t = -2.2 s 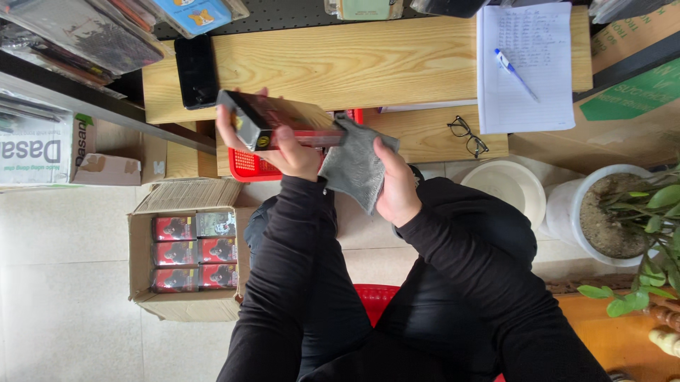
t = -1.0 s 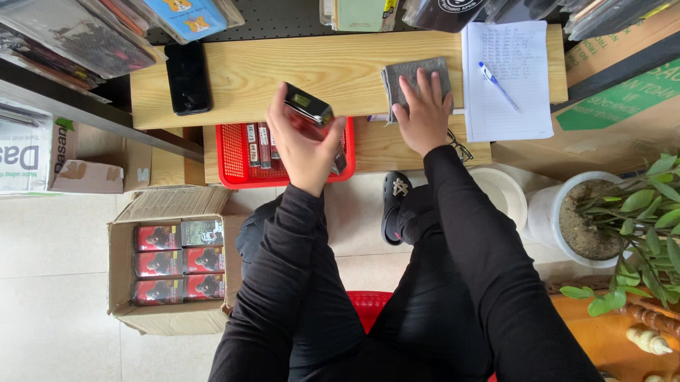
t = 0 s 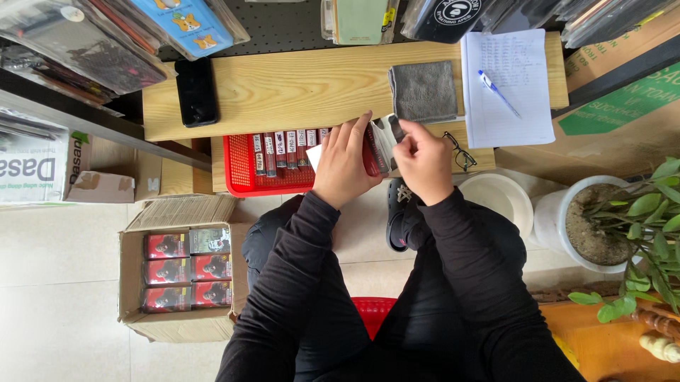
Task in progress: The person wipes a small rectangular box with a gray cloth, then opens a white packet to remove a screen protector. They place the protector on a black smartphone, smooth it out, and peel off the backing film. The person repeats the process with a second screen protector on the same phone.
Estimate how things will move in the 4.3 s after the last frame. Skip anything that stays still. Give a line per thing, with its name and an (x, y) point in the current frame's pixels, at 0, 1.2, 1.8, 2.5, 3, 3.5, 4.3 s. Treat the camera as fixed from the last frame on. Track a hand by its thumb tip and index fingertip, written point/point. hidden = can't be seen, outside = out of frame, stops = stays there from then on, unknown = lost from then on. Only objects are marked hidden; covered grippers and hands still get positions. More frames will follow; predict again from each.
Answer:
red and black gorilla box: (378, 146) (366, 130) (365, 115) (345, 134) (318, 126) (271, 105) (273, 101)
stack of white packets: hidden hidden hidden hidden (391, 137) (435, 95) (425, 99)
left hand: (381, 186)/(367, 117) (387, 161)/(338, 106) (336, 128)/(331, 122) (341, 135)/(304, 116) (293, 116)/(269, 108) (238, 115)/(245, 110) (276, 134)/(266, 141)
right hand: (410, 146)/(401, 128) (376, 160)/(395, 156) (421, 124)/(441, 123) (397, 132)/(379, 133) (385, 131)/(386, 127) (468, 98)/(465, 100) (459, 102)/(458, 105)

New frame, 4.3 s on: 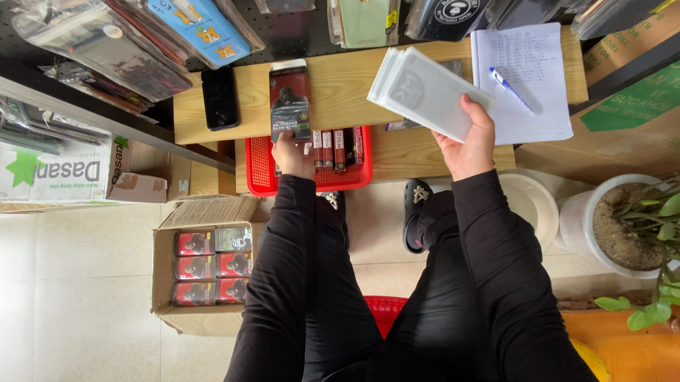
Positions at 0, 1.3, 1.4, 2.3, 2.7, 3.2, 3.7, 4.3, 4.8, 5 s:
gray cloth: (450, 68) (450, 68) (429, 81) (431, 90) stops
stack of white packets: (429, 94) (343, 72) (334, 66) (325, 65) (336, 84) (350, 100) (341, 90) (344, 84) (323, 73) (323, 73)
white paper sleeve: hidden hidden hidden hidden hidden hidden hidden hidden (379, 104) (363, 115)
left hand: (291, 134)/(283, 142) (384, 112)/(331, 79) (376, 103)/(322, 76) (380, 103)/(326, 89) (371, 114)/(332, 88) (356, 127)/(352, 124) (378, 150)/(337, 111) (366, 145)/(345, 104) (366, 158)/(334, 112) (360, 140)/(344, 110)
right hand: (462, 96)/(463, 100) (412, 101)/(419, 91) (403, 115)/(416, 97) (358, 114)/(368, 90) (367, 104)/(369, 93) (373, 124)/(373, 116) (370, 115)/(378, 106) (365, 119)/(379, 111) (390, 123)/(393, 126) (374, 137)/(380, 142)

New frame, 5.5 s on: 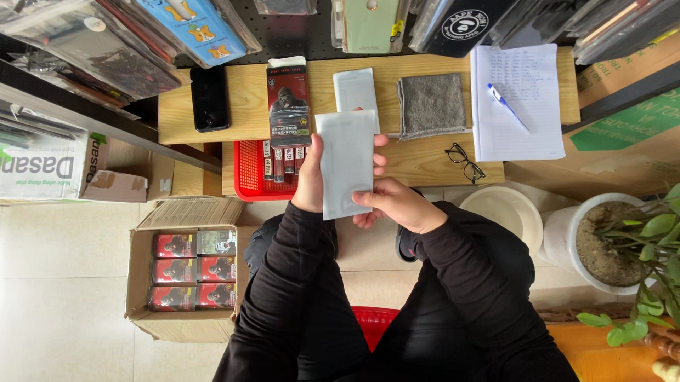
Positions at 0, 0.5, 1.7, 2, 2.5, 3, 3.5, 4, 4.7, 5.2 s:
white paper sleeve: (346, 163) (347, 161) (347, 168) (359, 185) (387, 205) (396, 209) (400, 219) (407, 227) (375, 250) (359, 236)
black screen protector: hidden (345, 100) (345, 101) (373, 124) (413, 157) (431, 153) (438, 159) (483, 145) (401, 194) (371, 172)
left hand: (311, 136)/(374, 127) (314, 142)/(383, 149) (314, 150)/(377, 156) (338, 155)/(397, 174) (380, 170)/(425, 186) (387, 180)/(432, 197) (394, 186)/(440, 205) (403, 201)/(447, 224) (380, 171)/(424, 184) (344, 151)/(395, 158)
right hand: (352, 203)/(351, 212) (356, 203)/(356, 205) (355, 219)/(348, 211) (411, 161)/(398, 146) (420, 149)/(424, 160) (450, 135)/(431, 118) (490, 124)/(439, 123) (570, 103)/(525, 92) (461, 122)/(418, 129) (425, 135)/(426, 160)

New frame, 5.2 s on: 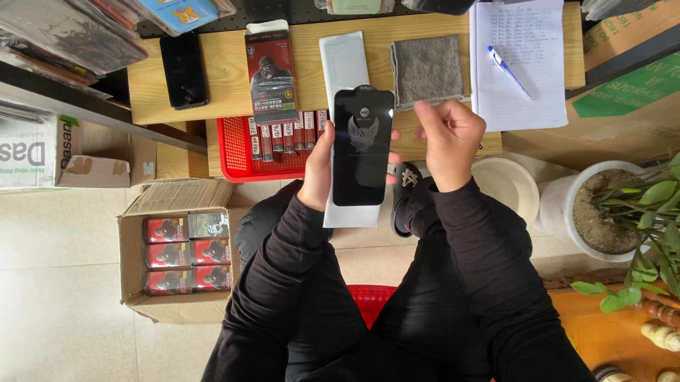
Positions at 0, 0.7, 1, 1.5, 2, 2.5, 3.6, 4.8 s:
white paper sleeve: (351, 215) (349, 219) (321, 205) (339, 215) (343, 216) (336, 210) (330, 210) (333, 201)
black screen protector: (361, 146) (357, 151) (324, 128) (348, 145) (354, 148) (344, 141) (344, 138) (330, 130)
left hand: (331, 123)/(387, 130) (325, 127)/(363, 117) (285, 111)/(345, 104) (322, 120)/(370, 117) (332, 124)/(373, 120) (314, 118)/(364, 114) (314, 116)/(362, 113) (299, 109)/(357, 115)
right hand: (420, 103)/(421, 131) (380, 192)/(352, 135) (341, 244)/(307, 196) (363, 200)/(332, 155) (380, 180)/(367, 120) (351, 204)/(322, 166) (341, 216)/(311, 183) (341, 185)/(345, 177)

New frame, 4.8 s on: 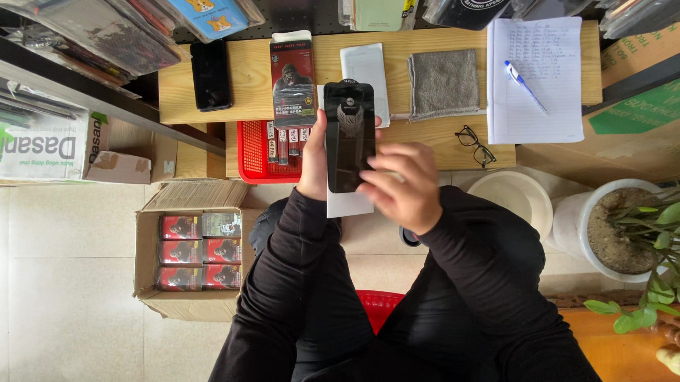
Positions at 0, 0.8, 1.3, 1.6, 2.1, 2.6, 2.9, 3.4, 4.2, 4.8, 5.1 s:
white paper sleeve: (348, 205) (355, 223) (359, 220) (359, 218) (360, 214) (339, 208) (351, 213) (355, 223) (365, 220) (370, 222) (367, 240)
black screen protector: (350, 136) (387, 169) (382, 164) (382, 158) (366, 147) (345, 134) (365, 147) (383, 165) (379, 157) (371, 155) (358, 174)
left hand: (321, 115)/(376, 123) (380, 141)/(402, 132) (369, 140)/(380, 126) (367, 140)/(397, 139) (338, 128)/(388, 129) (313, 113)/(372, 115) (339, 119)/(387, 120) (366, 141)/(407, 145) (353, 142)/(397, 141) (342, 138)/(363, 128) (323, 161)/(354, 143)
right hand: (359, 189)/(362, 182) (407, 165)/(388, 115) (385, 174)/(377, 120) (403, 158)/(401, 103) (398, 163)/(409, 104) (344, 233)/(319, 197) (366, 203)/(341, 165) (424, 153)/(410, 102) (407, 158)/(409, 101) (407, 166)/(402, 104) (385, 209)/(381, 148)

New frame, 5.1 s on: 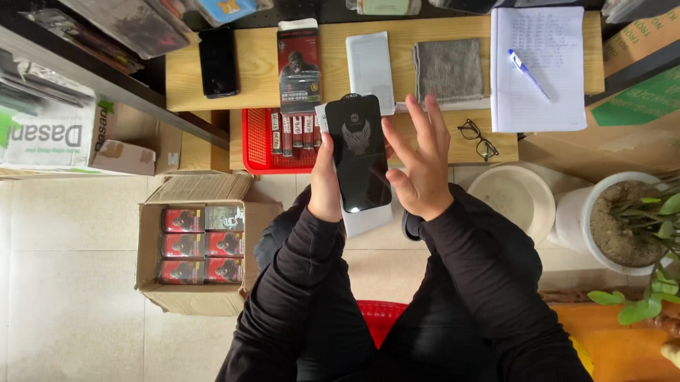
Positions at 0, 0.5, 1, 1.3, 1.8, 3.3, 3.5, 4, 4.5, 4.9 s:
white paper sleeve: (368, 220) (356, 215) (343, 214) (363, 235) (378, 233) (343, 197) (350, 197) (346, 198) (357, 206) (350, 211)
black screen protector: (358, 153) (338, 147) (325, 145) (375, 167) (378, 169) (318, 150) (327, 151) (320, 154) (329, 159) (331, 161)
left hand: (323, 138)/(355, 121) (296, 126)/(354, 110) (289, 127)/(342, 108) (347, 143)/(396, 138) (342, 148)/(367, 138) (271, 135)/(309, 111) (281, 133)/(324, 114) (269, 135)/(316, 114) (282, 140)/(333, 118) (286, 138)/(341, 121)
right hand: (387, 183)/(383, 123) (387, 232)/(374, 172) (367, 245)/(354, 194) (418, 177)/(423, 119) (435, 181)/(409, 130) (354, 246)/(342, 201) (355, 250)/(341, 207) (377, 228)/(363, 187) (354, 255)/(338, 219) (371, 245)/(352, 211)

